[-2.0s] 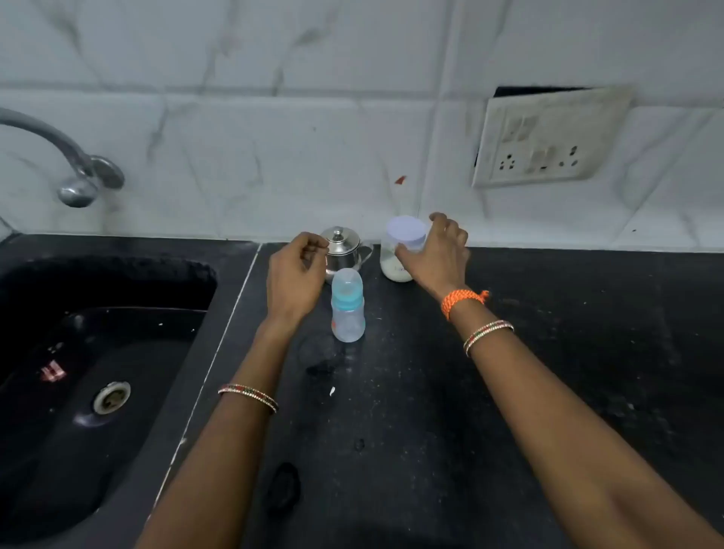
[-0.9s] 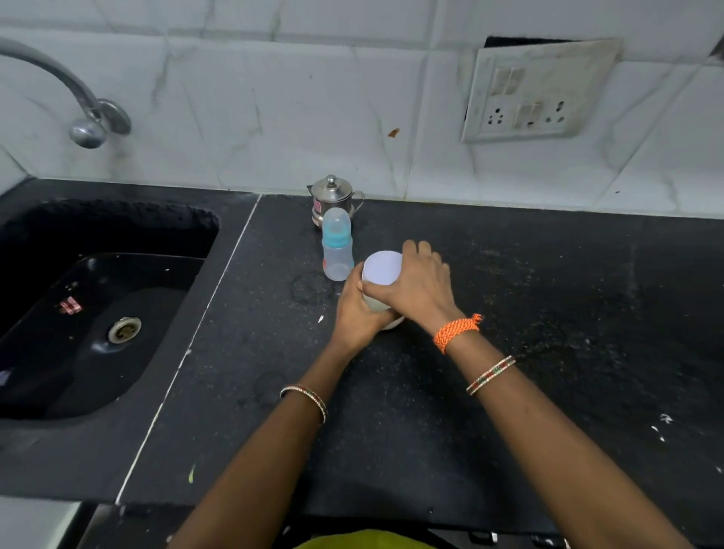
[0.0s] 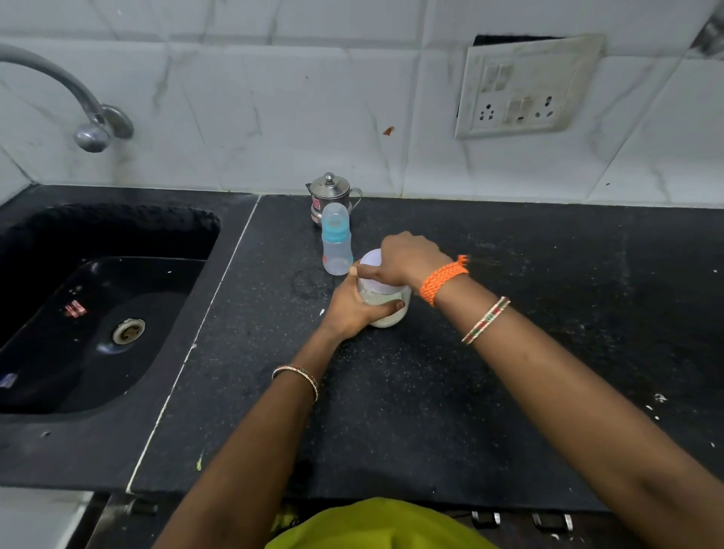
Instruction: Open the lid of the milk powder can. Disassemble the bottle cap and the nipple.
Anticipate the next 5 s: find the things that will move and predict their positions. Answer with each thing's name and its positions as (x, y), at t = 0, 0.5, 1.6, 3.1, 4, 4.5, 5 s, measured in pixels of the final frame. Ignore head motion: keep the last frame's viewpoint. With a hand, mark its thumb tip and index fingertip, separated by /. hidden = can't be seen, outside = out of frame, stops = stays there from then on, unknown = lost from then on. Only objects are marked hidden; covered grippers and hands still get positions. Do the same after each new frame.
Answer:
clear milk powder jar: (386, 299) (385, 298) (384, 298) (398, 259) stops
lavender jar lid: (380, 267) (377, 267) (374, 266) (417, 310) (365, 326) stops
translucent baby bottle: (337, 254) (337, 254) (337, 254) (337, 254) (326, 256) (288, 269) (279, 289)
clear dome bottle cap: (335, 217) (335, 217) (335, 217) (335, 217) (318, 215) (305, 213) (286, 215)
nipple with teal ring: (336, 233) (336, 233) (336, 233) (336, 233) (319, 221) (296, 234) (274, 244)
left hand: (402, 305)/(379, 268) (401, 306)/(378, 265) (399, 308)/(375, 270) (372, 305)/(349, 276) (281, 284)/(273, 264) (296, 264)/(289, 249) (268, 277)/(296, 267)
right hand: (353, 270)/(389, 256) (378, 269)/(380, 250) (367, 275)/(378, 253) (397, 317)/(428, 299) (311, 227)/(318, 201) (285, 212)/(293, 206) (287, 189)/(280, 192)

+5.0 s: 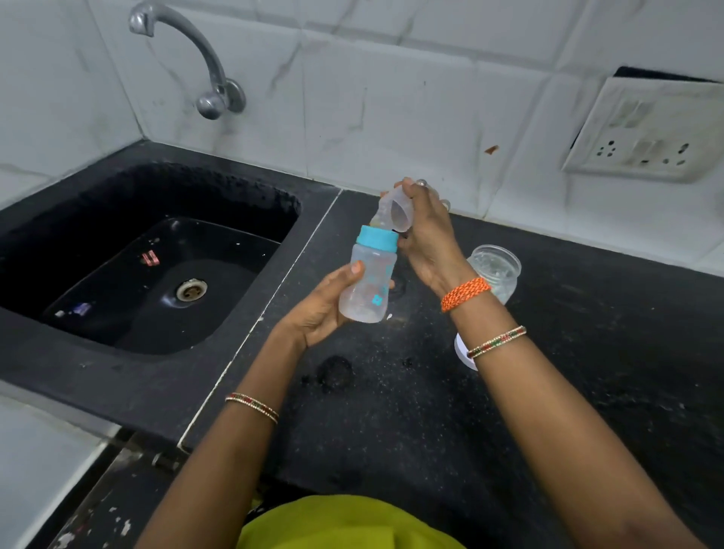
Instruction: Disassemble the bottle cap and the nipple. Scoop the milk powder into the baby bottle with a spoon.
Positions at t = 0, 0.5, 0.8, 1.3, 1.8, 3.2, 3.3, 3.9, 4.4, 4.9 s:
translucent baby bottle: (368, 283) (344, 282) (356, 276) (398, 266) (399, 276) (352, 293) (356, 294) (364, 296) stops
clear dome bottle cap: (397, 209) (401, 280) stops
nipple with teal ring: (378, 235) (352, 241) (368, 237) (410, 243) (432, 238) (404, 291) (405, 300) (420, 327) stops
left hand: (370, 267)/(388, 264) (349, 270)/(352, 265) (373, 269)/(360, 256) (419, 273)/(391, 259) (414, 246)/(429, 275) (359, 314)/(351, 280) (362, 315)/(355, 282) (350, 277)/(339, 255) (442, 266)/(451, 249) (461, 288)/(466, 258)
right hand: (401, 184)/(391, 186) (394, 288)/(392, 267) (383, 240)/(383, 234) (387, 238)/(392, 234) (396, 224)/(407, 218) (388, 302)/(393, 282) (392, 311)/(401, 292) (411, 298)/(411, 290) (507, 261)/(491, 257) (475, 261)/(476, 256)

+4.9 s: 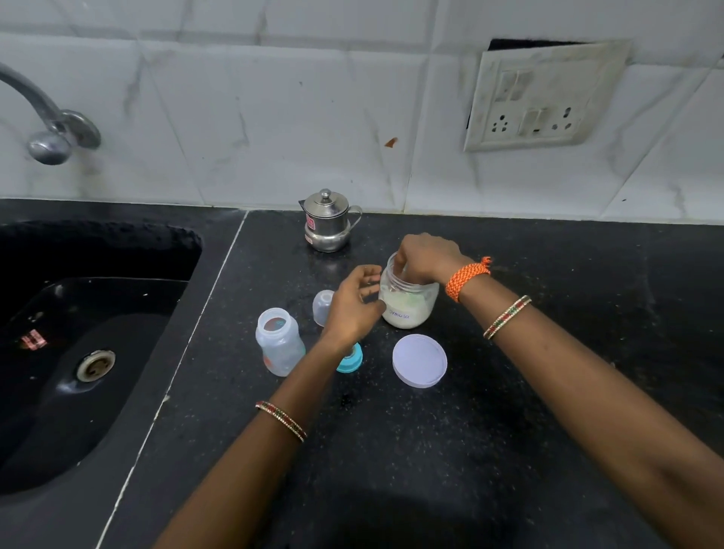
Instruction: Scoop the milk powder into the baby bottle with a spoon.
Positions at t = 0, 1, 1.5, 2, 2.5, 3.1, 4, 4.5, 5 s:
pale green measuring scoop: (414, 298) (414, 298) (416, 299) (418, 299) (411, 288) (408, 284) (405, 272) (413, 270) (417, 277)
left hand: (385, 304)/(384, 271) (397, 307)/(387, 272) (410, 312)/(386, 263) (416, 310)/(396, 263) (415, 311)/(395, 265) stops
right hand: (395, 269)/(397, 262) (396, 281)/(396, 271) (409, 284)/(411, 284) (409, 286)/(410, 283) (409, 280)/(404, 277) (407, 279)/(410, 269) (420, 250)/(428, 249) (433, 250)/(449, 253) (437, 258)/(456, 260)

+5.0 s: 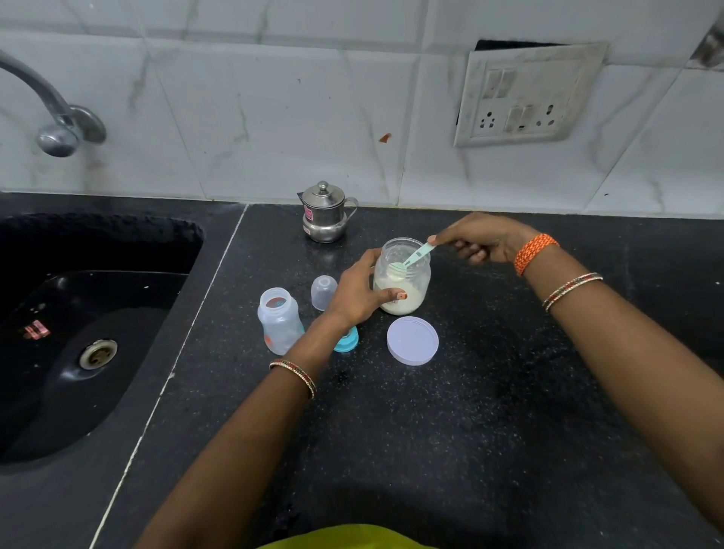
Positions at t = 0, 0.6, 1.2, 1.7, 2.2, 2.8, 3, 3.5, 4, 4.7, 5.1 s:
translucent baby bottle: (281, 321) (281, 321) (281, 321) (282, 320) (283, 306) (287, 306) stops
pale green measuring scoop: (409, 260) (405, 223) (292, 265) (290, 278) (281, 277) (282, 282) (284, 279) (283, 266) (288, 277) (410, 249) (396, 266)
left hand: (403, 294)/(387, 255) (370, 260)/(359, 211) (245, 338)/(245, 292) (297, 330)/(281, 295) (304, 312)/(286, 281) (304, 317)/(284, 284) (305, 315)/(287, 284) (306, 316)/(290, 289) (306, 316)/(288, 289) (315, 301)/(323, 277) (366, 276)/(379, 255)
right hand: (428, 243)/(446, 244) (434, 212)/(438, 217) (315, 245)/(326, 249) (303, 249)/(309, 257) (300, 292)/(287, 276) (301, 292)/(285, 278) (305, 290)/(288, 274) (310, 273)/(292, 255) (310, 281)/(291, 263) (422, 223)/(417, 215) (403, 243)/(396, 247)

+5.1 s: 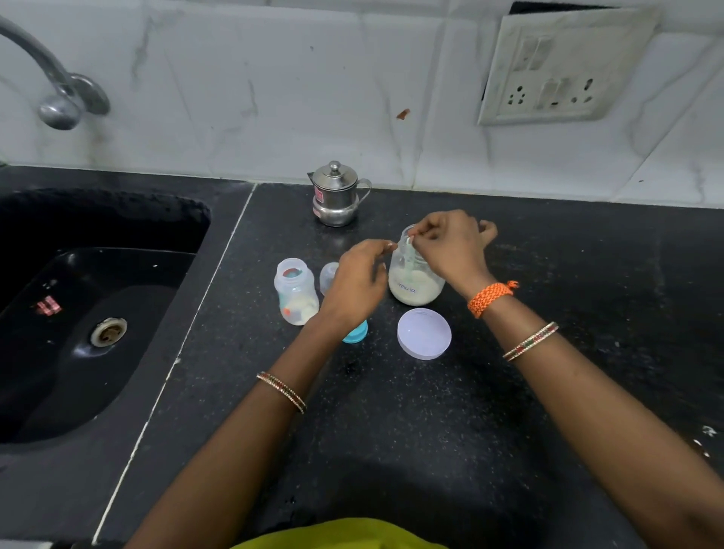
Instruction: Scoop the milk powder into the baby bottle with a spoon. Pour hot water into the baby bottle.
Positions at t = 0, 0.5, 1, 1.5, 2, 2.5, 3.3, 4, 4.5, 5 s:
pale green measuring scoop: (409, 255) (413, 270) stops
small lidded steel pot: (335, 194) (335, 194) (335, 194) (337, 192) (359, 146) (344, 235) (340, 261) (341, 262) stops
left hand: (378, 265)/(392, 243) (375, 265)/(392, 244) (306, 186)/(322, 165) (291, 204)/(298, 187) (286, 201)/(294, 184) (275, 275)/(280, 268) (305, 316)/(287, 285) (315, 324)/(283, 278) stops
right hand: (418, 232)/(411, 235) (424, 241)/(413, 249) (405, 179)/(400, 172) (353, 201)/(368, 194) (378, 154)/(410, 150) (368, 222)/(391, 213) (350, 245)/(362, 232) stops

